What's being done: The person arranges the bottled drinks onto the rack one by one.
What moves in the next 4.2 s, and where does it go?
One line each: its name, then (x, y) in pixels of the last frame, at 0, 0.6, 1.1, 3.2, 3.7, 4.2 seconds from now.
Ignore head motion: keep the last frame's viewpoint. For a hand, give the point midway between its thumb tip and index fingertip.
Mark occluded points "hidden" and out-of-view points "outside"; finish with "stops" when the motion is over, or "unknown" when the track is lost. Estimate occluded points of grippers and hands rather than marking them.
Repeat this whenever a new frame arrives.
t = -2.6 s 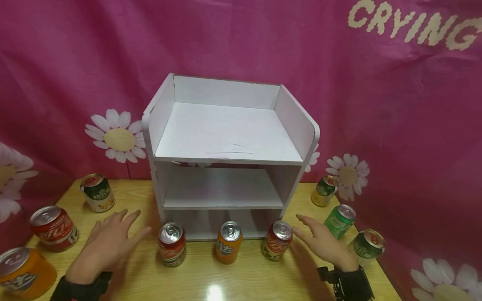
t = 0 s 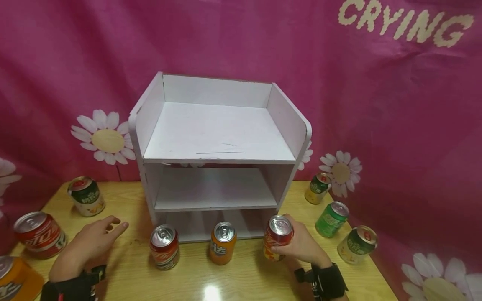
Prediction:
red Coca-Cola can with yellow and black pattern: (278, 237) (278, 232) (274, 223) (248, 133) (245, 128) (244, 126)
right hand: (273, 231) (273, 224) (269, 214) (246, 121) (245, 120) (240, 129)

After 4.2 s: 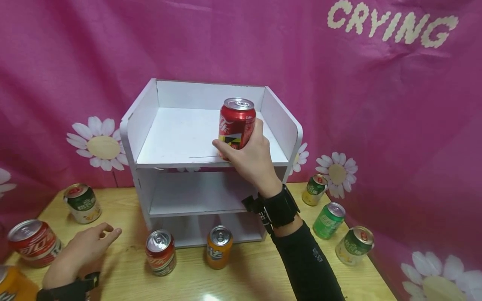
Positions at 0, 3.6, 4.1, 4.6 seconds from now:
red Coca-Cola can with yellow and black pattern: (236, 129) (167, 126) stops
right hand: (232, 132) (170, 135) (174, 134) (170, 136)

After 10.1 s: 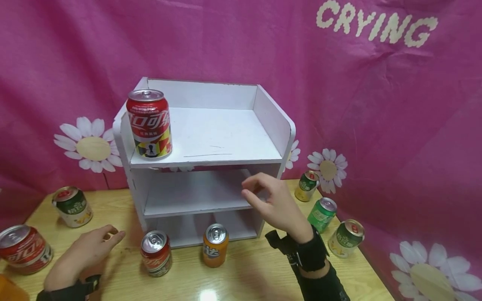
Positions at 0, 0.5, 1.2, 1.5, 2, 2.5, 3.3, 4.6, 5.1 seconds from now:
red Coca-Cola can with blue and white pattern: (156, 253) (156, 253) (156, 253) (160, 254) (161, 254) (163, 253) (174, 223) (208, 131) (212, 126)
left hand: (132, 228) (145, 229) (170, 239) (171, 239) (178, 240) (178, 239) (193, 212) (227, 121) (229, 112)
right hand: (245, 189) (256, 216) (257, 214) (258, 215) (257, 215) (256, 223) (249, 234) (254, 230) (256, 229)

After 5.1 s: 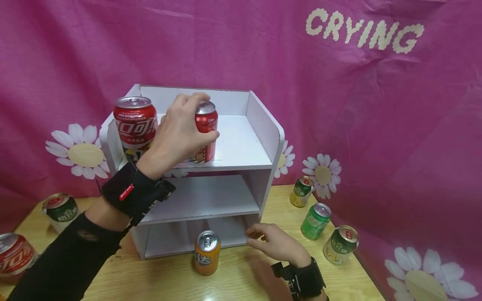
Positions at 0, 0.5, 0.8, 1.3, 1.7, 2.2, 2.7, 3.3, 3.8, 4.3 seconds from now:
left hand: (218, 117) (210, 115) (202, 129) (202, 132) stops

